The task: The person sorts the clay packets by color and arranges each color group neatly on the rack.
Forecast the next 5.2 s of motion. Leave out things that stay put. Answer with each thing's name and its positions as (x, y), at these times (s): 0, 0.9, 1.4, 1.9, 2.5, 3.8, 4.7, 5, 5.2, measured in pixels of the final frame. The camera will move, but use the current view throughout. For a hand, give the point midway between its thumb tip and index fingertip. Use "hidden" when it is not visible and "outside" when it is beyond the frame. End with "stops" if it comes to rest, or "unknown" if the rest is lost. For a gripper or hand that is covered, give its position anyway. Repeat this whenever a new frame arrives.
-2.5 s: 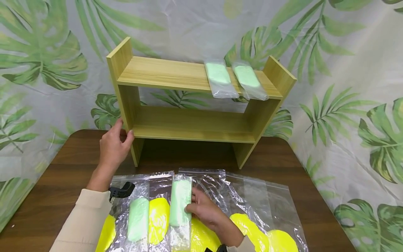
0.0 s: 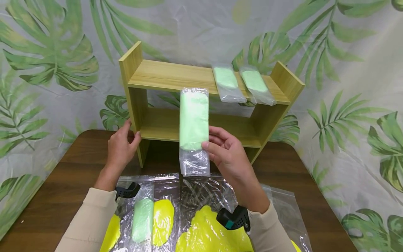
green clay packet: (194, 126) (200, 108) (200, 103) (201, 95) (201, 89) (198, 79) stops
right hand: (206, 136) (217, 116) (218, 113) (218, 111) (211, 108) (203, 98) (211, 101) (212, 108) (210, 116)

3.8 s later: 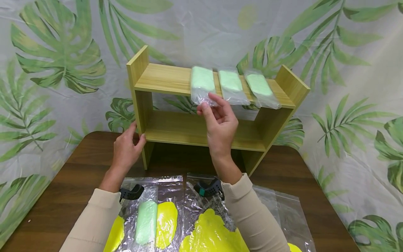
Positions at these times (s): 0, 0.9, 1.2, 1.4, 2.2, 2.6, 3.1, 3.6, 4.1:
right hand: (208, 101) (216, 104) (217, 111) (215, 119) (200, 148) (190, 162) (175, 178) (166, 191) (158, 197)

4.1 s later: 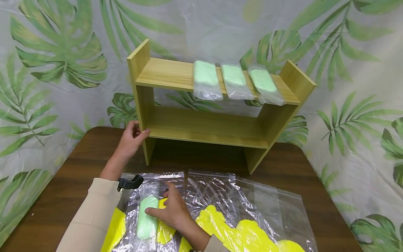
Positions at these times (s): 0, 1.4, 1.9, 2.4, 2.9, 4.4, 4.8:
green clay packet: (147, 218) (167, 206) (174, 202) (177, 196) (182, 186) (180, 152) (177, 136)
right hand: (159, 194) (174, 190) (175, 191) (181, 182) (183, 180) (187, 153) (184, 138)

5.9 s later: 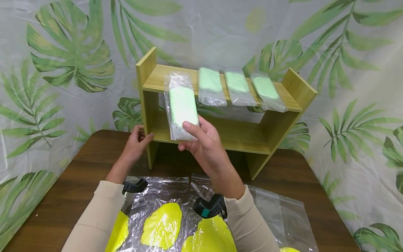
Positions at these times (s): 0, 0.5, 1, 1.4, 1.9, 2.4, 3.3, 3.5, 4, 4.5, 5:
green clay packet: (183, 107) (182, 103) (185, 99) (187, 97) (186, 94) (188, 89) (180, 83) (180, 83) (178, 80) stops
right hand: (186, 120) (180, 121) (180, 117) (185, 117) (183, 113) (185, 109) (191, 101) (190, 102) (187, 98) (197, 117) (238, 159)

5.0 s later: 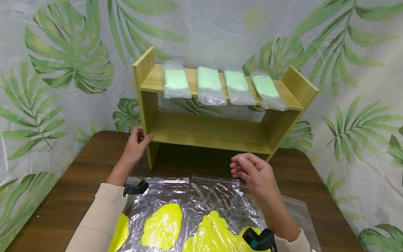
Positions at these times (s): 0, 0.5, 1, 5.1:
bag of round yellow clay: (288, 250) (288, 250) (288, 250) (315, 236)
right hand: (238, 159) (287, 195) (309, 213) (323, 232)

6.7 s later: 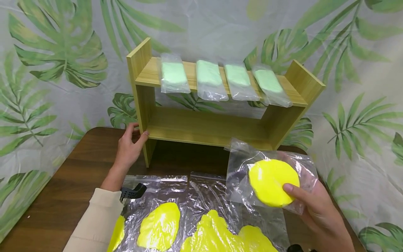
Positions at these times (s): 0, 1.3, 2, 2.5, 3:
bag of round yellow clay: hidden (243, 152) (245, 141) (246, 138) (246, 138)

